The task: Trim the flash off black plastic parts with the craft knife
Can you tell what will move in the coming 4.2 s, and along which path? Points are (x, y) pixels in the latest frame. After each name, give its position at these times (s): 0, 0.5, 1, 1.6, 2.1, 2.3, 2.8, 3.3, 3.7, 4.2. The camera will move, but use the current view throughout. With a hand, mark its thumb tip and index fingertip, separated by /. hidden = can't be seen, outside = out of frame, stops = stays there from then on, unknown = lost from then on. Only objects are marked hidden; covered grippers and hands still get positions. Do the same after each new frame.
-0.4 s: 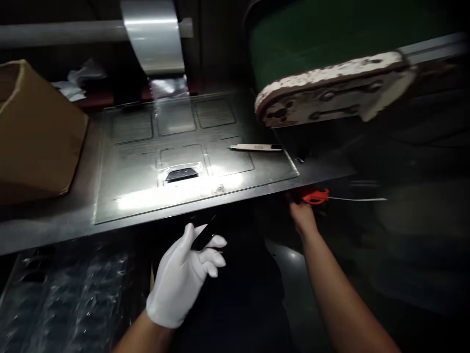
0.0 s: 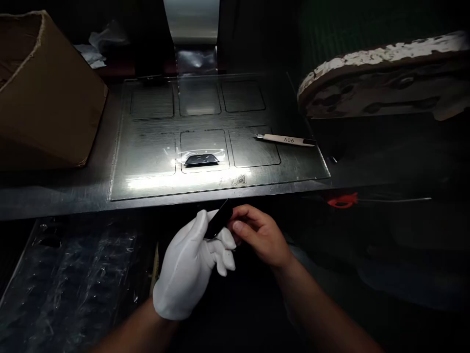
white craft knife: (286, 140) (286, 140) (286, 140) (283, 139) (281, 137) (278, 149) (239, 138) (238, 147) (266, 137) (279, 138)
black plastic part: (218, 220) (189, 212) (200, 160) (197, 144) (200, 141) stops
left hand: (207, 209)/(230, 215) (177, 202)/(202, 206) (173, 202)/(203, 200) (160, 193)/(188, 190) unknown
right hand: (232, 223)/(227, 218) (189, 230)/(191, 227) (204, 177)/(204, 180) (212, 140)/(214, 137) (297, 140)/(291, 134) (294, 136)/(288, 136) (249, 142)/(242, 136) (250, 143)/(242, 143) (278, 146)/(271, 132) (219, 227)/(211, 218)

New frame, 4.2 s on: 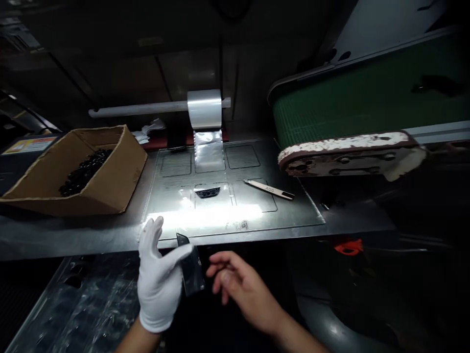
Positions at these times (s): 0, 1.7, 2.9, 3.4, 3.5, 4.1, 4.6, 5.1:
black plastic part: (208, 192) (210, 191) hidden hidden hidden (205, 212) stops
black plastic part: (441, 85) (441, 85) (441, 85) (423, 73) (417, 69) (206, 255) (206, 285) (207, 274)
right hand: (221, 270)/(215, 262) (215, 287)/(207, 285) (398, 212)/(367, 210) (401, 86)/(414, 73) (419, 71)/(433, 55) (224, 270)/(214, 272) (228, 284)/(219, 285) (222, 282)/(223, 278)

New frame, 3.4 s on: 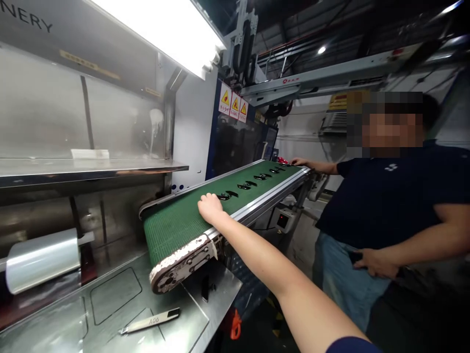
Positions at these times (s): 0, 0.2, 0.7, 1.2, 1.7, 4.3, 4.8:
black plastic part: (201, 203) (198, 202) outside hidden outside (218, 281) (218, 281)
right hand: (196, 210)/(198, 204) (195, 207)/(197, 201) outside outside outside (226, 208)/(226, 210) (212, 189)/(214, 186)

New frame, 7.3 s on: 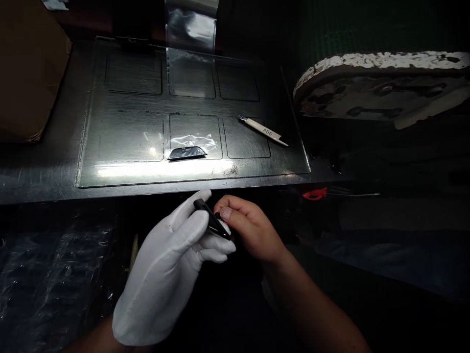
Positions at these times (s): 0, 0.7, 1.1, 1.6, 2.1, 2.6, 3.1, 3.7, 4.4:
black plastic part: (213, 220) (229, 210) (228, 212) (223, 222) (213, 247) (203, 234) (202, 235) (196, 241) (196, 244)
left hand: (208, 207)/(212, 195) (236, 231)/(239, 261) (242, 247)/(251, 265) (203, 214)/(222, 223) (212, 241)/(226, 242) (198, 223)/(219, 251) (194, 224)/(220, 241) (181, 231)/(199, 212) (208, 259)/(210, 232)
right hand: (217, 209)/(218, 222) (234, 202)/(236, 220) (231, 204)/(233, 224) (235, 214)/(236, 223) (222, 241)/(217, 230) (218, 230)/(230, 234) (220, 231)/(227, 234) (212, 241)/(202, 232) (204, 236)/(205, 233)

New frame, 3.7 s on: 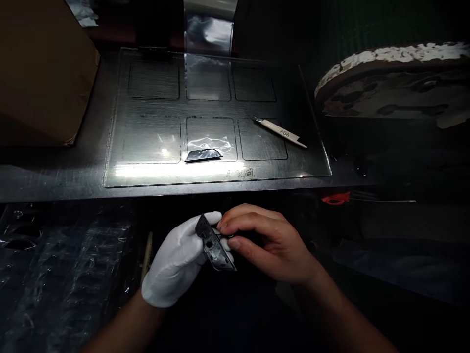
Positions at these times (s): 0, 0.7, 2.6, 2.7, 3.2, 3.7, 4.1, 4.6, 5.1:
white craft knife: (281, 132) (281, 132) (287, 125) (272, 157) (218, 229) (213, 234) (215, 240) (218, 245) (249, 207)
black plastic part: (215, 244) (214, 246) hidden (199, 218) (203, 245) (202, 248) (203, 253) (204, 252) (193, 245)
left hand: (200, 233)/(216, 215) (226, 262)/(227, 235) unknown
right hand: (230, 244)/(221, 235) (221, 239)/(222, 236) (293, 136)/(280, 133) (277, 163)/(262, 151) (228, 237)/(210, 233) (226, 241)/(210, 233) (228, 247)/(212, 237) (230, 253)/(215, 242) (255, 218)/(229, 202)

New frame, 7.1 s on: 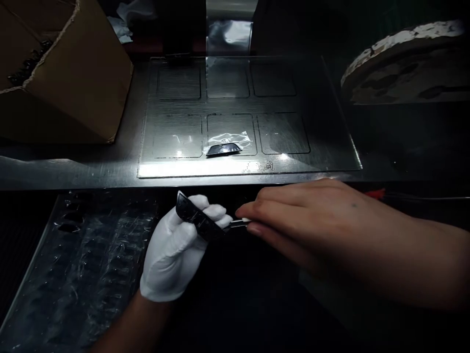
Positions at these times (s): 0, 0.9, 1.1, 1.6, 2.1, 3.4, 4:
orange air blow gun: (375, 194) (375, 194) (375, 194) (375, 194) hidden (432, 236) (295, 241)
white craft knife: (239, 223) (234, 222) (235, 222) (234, 223) (311, 138) (326, 146) (326, 146)
black plastic part: (201, 219) (200, 219) (202, 219) (199, 226) (201, 218) (238, 229) (221, 210)
left hand: (195, 221)/(203, 202) (195, 223)/(194, 201) (196, 221)/(197, 201) (203, 229)/(199, 208) (196, 224)/(197, 201) (245, 227)/(239, 216) (223, 207)/(224, 205)
right hand: (252, 232)/(242, 225) (257, 221)/(244, 219) (258, 221)/(243, 218) (266, 223)/(249, 226) (306, 142)/(294, 129) outside/(426, 216) (293, 251)/(293, 248)

